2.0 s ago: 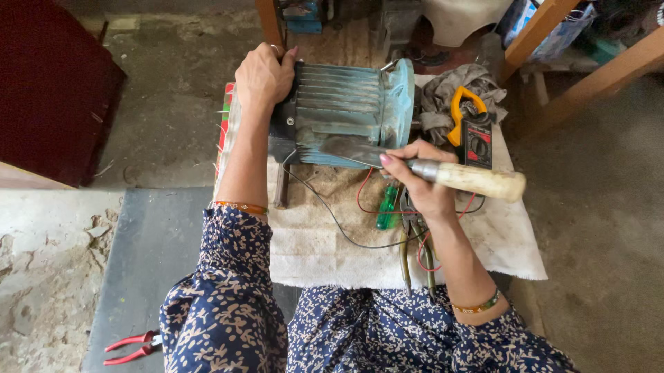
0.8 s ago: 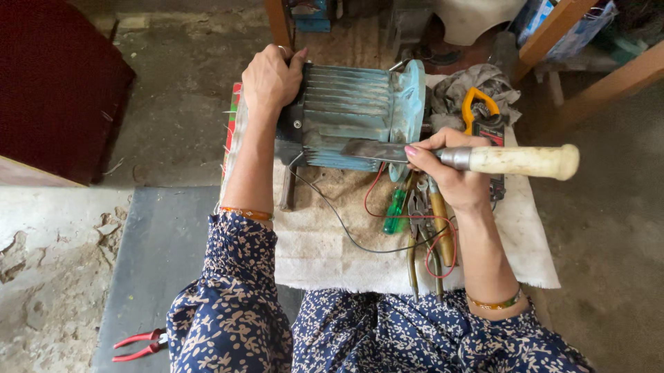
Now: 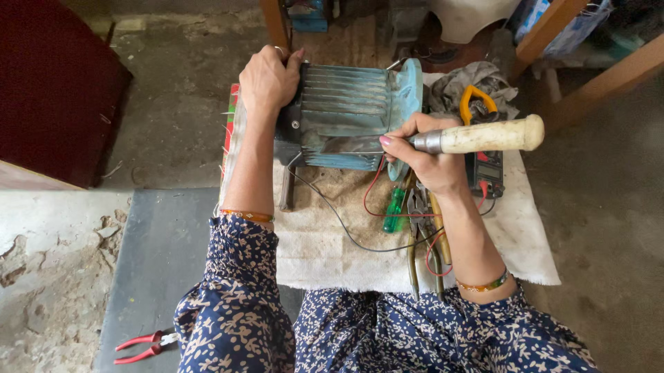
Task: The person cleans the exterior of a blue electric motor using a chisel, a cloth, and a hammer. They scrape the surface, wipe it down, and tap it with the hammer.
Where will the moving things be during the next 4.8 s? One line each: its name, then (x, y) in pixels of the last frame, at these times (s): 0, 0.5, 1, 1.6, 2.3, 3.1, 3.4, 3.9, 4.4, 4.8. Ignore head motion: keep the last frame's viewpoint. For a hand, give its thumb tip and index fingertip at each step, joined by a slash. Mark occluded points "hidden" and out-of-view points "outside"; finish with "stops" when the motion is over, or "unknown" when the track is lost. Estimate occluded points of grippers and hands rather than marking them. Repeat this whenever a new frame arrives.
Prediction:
wide chisel with cream handle: (430, 142) (423, 139) (434, 151) (413, 169) (395, 177) (407, 193) (428, 206) (436, 199) (409, 190) (498, 175)
right hand: (388, 140)/(393, 145) (384, 139)/(390, 144) (391, 145)/(395, 149) (377, 159)/(380, 159) (359, 164)/(366, 164) (373, 174)/(380, 175) (396, 180)/(403, 184) (400, 173)/(407, 179) (376, 168)/(384, 175) (456, 150)/(456, 159)

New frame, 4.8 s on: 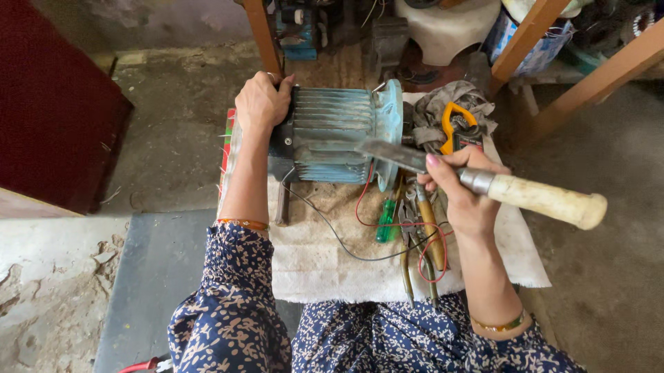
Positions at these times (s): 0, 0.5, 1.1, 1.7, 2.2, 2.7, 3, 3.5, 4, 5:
wide chisel with cream handle: (475, 180) (459, 102) (444, 94) (436, 100) (434, 121) (450, 131) (432, 125) (415, 106) (433, 113) (421, 105)
right hand: (435, 159)/(436, 168) (417, 96)/(427, 109) (394, 106)/(413, 101) (385, 120)/(396, 104) (378, 126)/(396, 121) (396, 132)/(409, 126) (379, 127)/(396, 118) (360, 117)/(377, 111) (376, 118)/(395, 113) (369, 116)/(384, 109)

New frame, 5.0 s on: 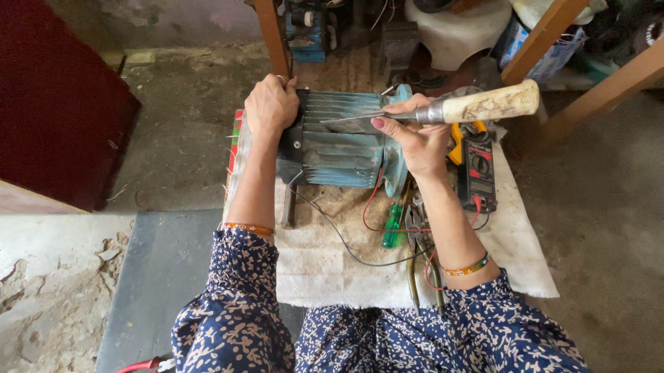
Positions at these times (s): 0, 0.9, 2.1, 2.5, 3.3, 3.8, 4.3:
wide chisel with cream handle: (431, 113) (489, 102) (448, 115) (467, 118) (445, 102) (457, 102) (493, 123)
right hand: (377, 123)/(393, 116) (427, 100)/(447, 100) (394, 118)/(409, 109) (408, 119)/(427, 114) (391, 112)/(406, 102) (397, 110)/(416, 103) (429, 120)/(451, 115)

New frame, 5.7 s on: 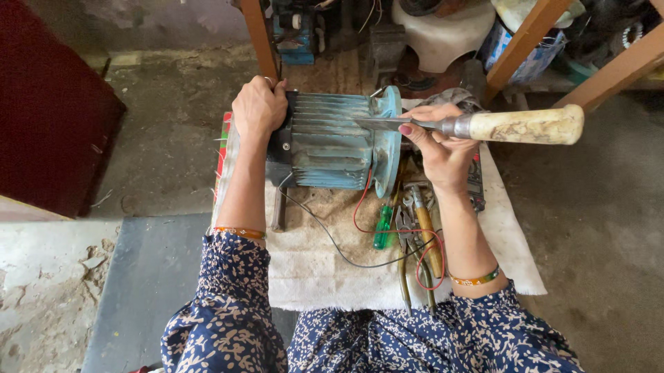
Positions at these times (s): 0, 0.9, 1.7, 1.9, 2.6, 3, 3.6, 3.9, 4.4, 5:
wide chisel with cream handle: (461, 126) (403, 81) (388, 38) (386, 34) (386, 59) (388, 59) (383, 56) (421, 37) (407, 49) (491, 74)
right hand: (403, 128)/(421, 121) (366, 103)/(378, 103) (356, 103)/(368, 96) (352, 101)/(366, 94) (351, 112)/(363, 105) (355, 110)/(366, 104) (352, 109)/(361, 103) (369, 95)/(381, 92) (362, 105)/(369, 100) (447, 87)/(459, 83)

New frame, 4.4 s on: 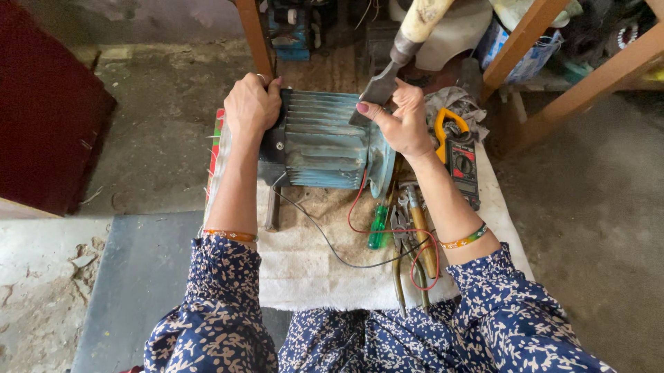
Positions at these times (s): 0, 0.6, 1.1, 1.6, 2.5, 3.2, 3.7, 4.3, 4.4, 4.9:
wide chisel with cream handle: (402, 52) (486, 79) (424, 160) (413, 172) stops
slim tester screwdriver: hidden (438, 198) hidden hidden hidden (444, 191) (418, 174) (343, 159) (338, 159) (350, 164)
right hand: (357, 107)/(364, 102) (443, 89)/(455, 85) (416, 189)/(423, 182) (404, 193)/(410, 188) (425, 207)/(430, 195) (438, 175)/(451, 160) (415, 173)/(418, 157) (345, 164)/(344, 157) (342, 161)/(343, 156) (351, 162)/(355, 162)

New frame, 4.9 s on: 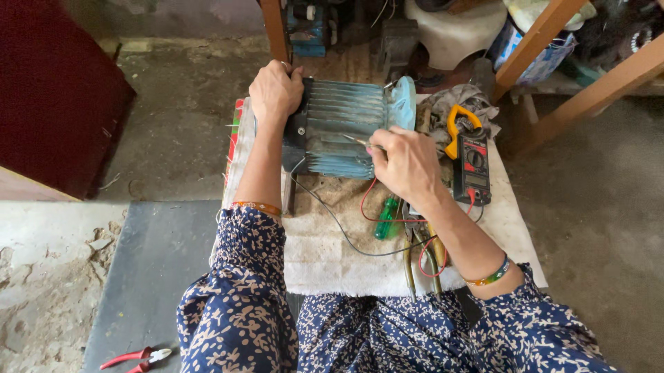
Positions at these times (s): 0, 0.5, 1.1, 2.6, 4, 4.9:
slim tester screwdriver: (372, 146) (408, 127) (405, 131) (405, 127) (403, 125) (396, 126)
right hand: (371, 148)/(374, 148) (409, 133)/(414, 124) (406, 135)/(409, 129) (407, 133)/(409, 125) (403, 131)/(408, 121) (399, 130)/(401, 120)

